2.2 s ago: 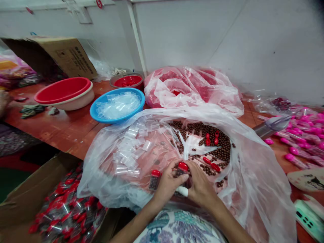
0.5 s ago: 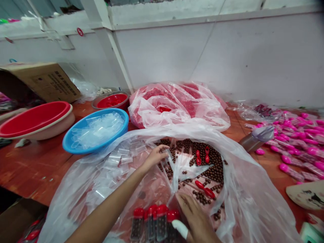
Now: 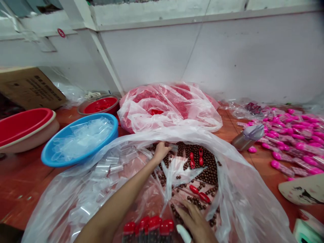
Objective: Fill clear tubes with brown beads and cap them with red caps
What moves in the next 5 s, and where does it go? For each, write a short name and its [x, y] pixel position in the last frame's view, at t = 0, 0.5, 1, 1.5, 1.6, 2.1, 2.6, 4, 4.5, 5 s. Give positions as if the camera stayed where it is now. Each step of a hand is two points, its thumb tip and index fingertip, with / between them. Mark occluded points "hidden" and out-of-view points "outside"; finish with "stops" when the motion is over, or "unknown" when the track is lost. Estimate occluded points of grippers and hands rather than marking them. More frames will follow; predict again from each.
clear plastic tube: [173, 148] [185, 156] [192, 166] [183, 180] [180, 183] [171, 188] [170, 189] [171, 213] [169, 218] [174, 225]
red plastic cap: [192, 160] [192, 160] [192, 160] [192, 160] [192, 160] [193, 162] [194, 168] [194, 193] [194, 195] [178, 199]
left hand: [172, 148]/[171, 145] [182, 155]/[184, 151] [190, 165]/[190, 160] [180, 179]/[181, 172] [176, 183]/[177, 176] [168, 197]/[166, 185] [169, 196]/[169, 183] [167, 221]/[169, 203] [163, 222]/[165, 210] [168, 226]/[171, 212]
right hand: [184, 224]/[175, 207] [197, 234]/[177, 204] [206, 224]/[186, 197] [207, 194]/[198, 185] [207, 196]/[196, 184] [204, 176]/[192, 162] [202, 176]/[195, 167] [197, 202]/[193, 190] [200, 205]/[197, 198] [183, 212]/[181, 201]

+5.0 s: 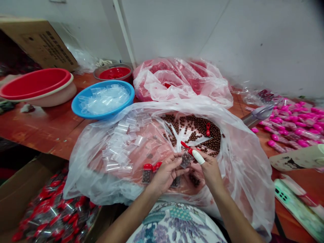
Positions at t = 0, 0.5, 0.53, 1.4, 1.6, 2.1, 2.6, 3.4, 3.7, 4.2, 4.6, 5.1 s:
clear plastic tube: [186, 160] [185, 161] [185, 161] [184, 163] [184, 163] [184, 164] [183, 164] [186, 164] [183, 164] [185, 165] [177, 175] [174, 178]
red plastic cap: [188, 148] [195, 146] [195, 146] [191, 151] [187, 151] [186, 151] [183, 152] [185, 152] [182, 153] [184, 154] [178, 164] [176, 168]
left hand: [182, 159]/[183, 154] [180, 160]/[184, 154] [180, 160]/[184, 154] [179, 163]/[184, 157] [179, 162]/[183, 157] [178, 163]/[183, 157] [178, 163]/[182, 157] [184, 166]/[186, 156] [181, 165]/[182, 156] [178, 163]/[182, 156] [177, 157]/[187, 162] [175, 159]/[181, 173]
right hand: [194, 153]/[191, 149] [200, 151]/[196, 144] [202, 151]/[197, 144] [198, 155]/[193, 149] [194, 158]/[190, 151] [193, 161]/[188, 151] [191, 163]/[187, 151] [194, 160]/[191, 151] [183, 170]/[187, 150] [182, 173]/[185, 153] [181, 181]/[185, 159] [176, 182]/[173, 163]

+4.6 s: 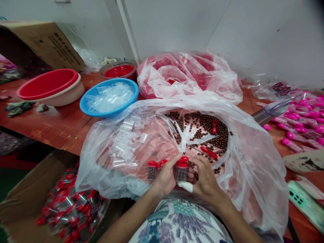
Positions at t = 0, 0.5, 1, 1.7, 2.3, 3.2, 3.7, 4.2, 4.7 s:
clear plastic tube: [182, 172] [179, 175] [177, 176] [177, 176] [177, 176] [177, 176] [177, 176] [177, 176] hidden
red plastic cap: [183, 161] [181, 166] [175, 168] [175, 168] [175, 168] [175, 168] hidden hidden hidden
clear plastic tube: hidden hidden hidden [189, 132] [205, 129] [205, 131] [196, 150] [196, 156] [194, 163]
red plastic cap: [210, 153] [210, 153] [210, 153] [206, 148] [209, 145] [213, 144] [209, 142] [214, 146] [198, 155]
left hand: [181, 155]/[192, 160] [180, 157]/[185, 172] [150, 137]/[152, 132] [189, 136]/[192, 135] [207, 134]/[209, 127] [209, 137]/[206, 126] [202, 157]/[203, 144] [202, 165]/[202, 150] [201, 170]/[201, 159]
right hand: [186, 179]/[189, 158] [180, 180]/[177, 161] [171, 186]/[170, 161] [219, 161]/[206, 148] [219, 161]/[205, 147] [215, 153]/[211, 147] [211, 150]/[208, 144] [218, 153]/[215, 143] [207, 159]/[201, 153]

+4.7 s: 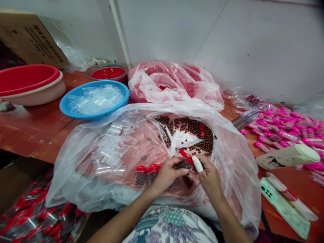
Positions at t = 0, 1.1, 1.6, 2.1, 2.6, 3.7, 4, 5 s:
clear plastic tube: [183, 165] [176, 176] [176, 176] [168, 178] [170, 181] [32, 229] hidden hidden
red plastic cap: [187, 157] [177, 164] [179, 167] [168, 167] [166, 172] outside hidden hidden
bunch of red-capped filled tubes: [153, 175] [153, 175] [153, 175] [153, 175] [157, 178] [45, 222] hidden hidden
large translucent white plastic bag: [159, 159] [159, 159] [159, 159] [159, 159] [159, 159] [159, 159] [159, 159] [160, 146]
left hand: [189, 172]/[190, 162] [177, 158]/[187, 161] [178, 160]/[186, 166] [168, 161]/[174, 157] [146, 182]/[142, 166] outside/[8, 218] outside [193, 139]/[193, 131]
right hand: [195, 162]/[189, 156] [176, 184]/[179, 165] [176, 181]/[180, 160] [169, 188]/[172, 161] [166, 188]/[167, 164] outside/[17, 206] [82, 233]/[70, 220] [212, 124]/[211, 123]

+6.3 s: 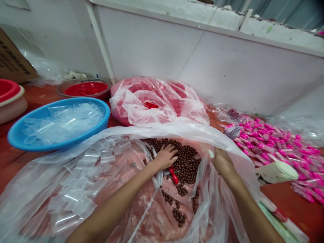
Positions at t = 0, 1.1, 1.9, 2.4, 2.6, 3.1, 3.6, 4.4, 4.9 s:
large translucent white plastic bag: [142, 186] [150, 141] stops
plastic bag of red caps: [158, 103] [162, 107] [166, 107] stops
handful of red caps: hidden hidden [160, 112] [164, 113] [164, 113] [171, 106] [195, 169] [192, 177] [192, 177]
left hand: [177, 158]/[178, 151] [150, 126]/[150, 127] [150, 119]/[157, 107] [161, 118]/[163, 106] [164, 117]/[164, 105] [167, 116]/[172, 98] [197, 184]/[198, 159] [102, 177]/[108, 169] [106, 165]/[110, 161]
right hand: [213, 154]/[211, 146] [162, 117]/[157, 112] [168, 119]/[166, 108] [166, 120]/[163, 110] [165, 119]/[161, 110] [170, 115]/[166, 100] [198, 172]/[192, 156] [192, 194]/[186, 183] [175, 192]/[169, 184]

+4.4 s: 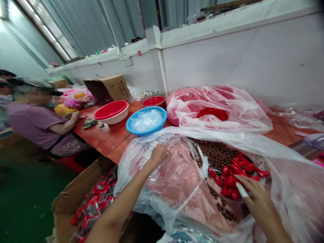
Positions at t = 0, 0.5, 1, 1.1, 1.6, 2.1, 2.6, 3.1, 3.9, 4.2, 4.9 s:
clear plastic tube: hidden [172, 141] [173, 141] [174, 140] [204, 153] [222, 159] [219, 159] [215, 170] [214, 179] [217, 182] [209, 188]
red plastic cap: hidden hidden [219, 178] [223, 180] [236, 182] [226, 185] [236, 179] [231, 167] [219, 172] [220, 172] [206, 175]
left hand: [165, 152]/[168, 149] [166, 146]/[168, 146] [167, 147]/[170, 146] [171, 144]/[174, 141] [205, 154]/[205, 151] [220, 159]/[220, 156] [218, 160]/[218, 158] [214, 173]/[213, 169] [218, 184]/[219, 175] [220, 187]/[221, 178] [203, 168]/[214, 175]
right hand: [240, 186]/[233, 176] [221, 180]/[214, 171] [223, 189]/[218, 183] [226, 190]/[224, 184] [236, 186]/[237, 176] [232, 194]/[225, 180] [239, 182]/[234, 177] [232, 173]/[230, 170] [225, 180]/[224, 173] [227, 180]/[226, 172] [210, 195]/[209, 177]

